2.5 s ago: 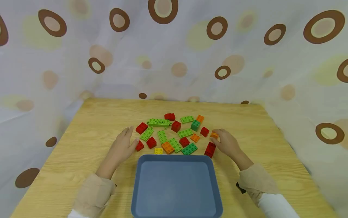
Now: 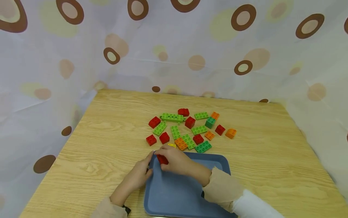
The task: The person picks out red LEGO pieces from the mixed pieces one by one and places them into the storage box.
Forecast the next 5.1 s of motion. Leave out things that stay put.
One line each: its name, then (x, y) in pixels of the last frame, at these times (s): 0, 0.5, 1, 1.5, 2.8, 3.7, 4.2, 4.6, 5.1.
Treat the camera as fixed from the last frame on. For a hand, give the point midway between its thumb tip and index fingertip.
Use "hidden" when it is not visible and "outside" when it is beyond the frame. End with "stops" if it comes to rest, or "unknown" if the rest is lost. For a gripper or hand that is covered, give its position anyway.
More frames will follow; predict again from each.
long red LEGO brick: (163, 159) (162, 165) (165, 166) stops
small red LEGO brick: (164, 138) (164, 138) (164, 138) (164, 138) (167, 133) (180, 159) (180, 165) stops
right hand: (163, 157) (162, 164) (162, 155) (169, 136) (170, 131) (182, 158) (183, 164) (184, 159) (201, 134)

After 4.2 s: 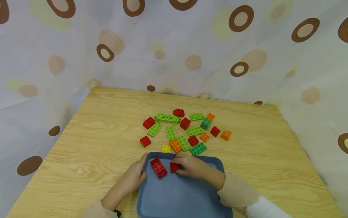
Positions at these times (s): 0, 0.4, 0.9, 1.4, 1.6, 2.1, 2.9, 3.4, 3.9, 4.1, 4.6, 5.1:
square red LEGO brick: (193, 141) (193, 141) (193, 141) (193, 140) (192, 140) (192, 138) (191, 167) (191, 170) stops
right hand: (178, 166) (179, 161) (196, 135) (193, 141) (193, 141) (192, 139) (191, 167) (193, 170) (205, 138) (212, 130) (216, 127) (215, 129)

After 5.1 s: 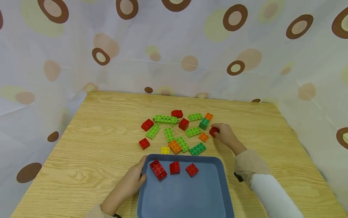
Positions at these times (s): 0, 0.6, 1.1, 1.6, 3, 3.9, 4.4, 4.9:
narrow red LEGO brick: (214, 131) (196, 137) (169, 166) (157, 190) (158, 196) stops
right hand: (214, 128) (199, 136) (171, 165) (160, 189) (174, 145) (186, 123) stops

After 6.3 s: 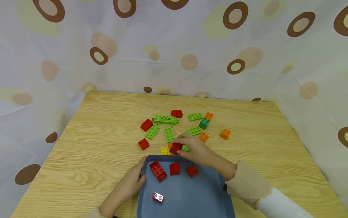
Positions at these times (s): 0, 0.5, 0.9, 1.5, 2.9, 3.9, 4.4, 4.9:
tall red LEGO brick: (176, 148) (173, 177) (173, 185) stops
right hand: (179, 146) (176, 176) (176, 185) (174, 183) (152, 138) (149, 143) (151, 142) (153, 139)

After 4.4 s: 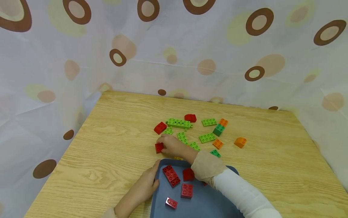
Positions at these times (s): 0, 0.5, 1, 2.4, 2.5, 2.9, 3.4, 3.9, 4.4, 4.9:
square red LEGO brick: (159, 148) (163, 144) (185, 145) (203, 194) stops
right hand: (164, 145) (167, 142) (189, 144) (206, 192) (206, 192) (206, 193) (208, 175) (186, 140) (166, 128) (163, 128)

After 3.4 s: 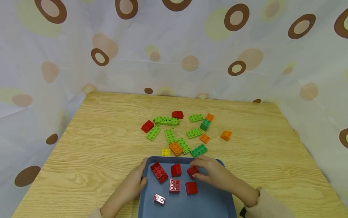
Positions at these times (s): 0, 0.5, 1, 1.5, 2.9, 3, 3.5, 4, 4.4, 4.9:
curved red LEGO brick: (147, 127) (147, 127) (147, 127) (147, 127) (148, 126) (151, 126) (169, 132) (194, 156) (206, 172) (207, 181)
right hand: (194, 169) (172, 137) (153, 126) (150, 126) (152, 126) (155, 126) (171, 132) (196, 156) (208, 171) (209, 180)

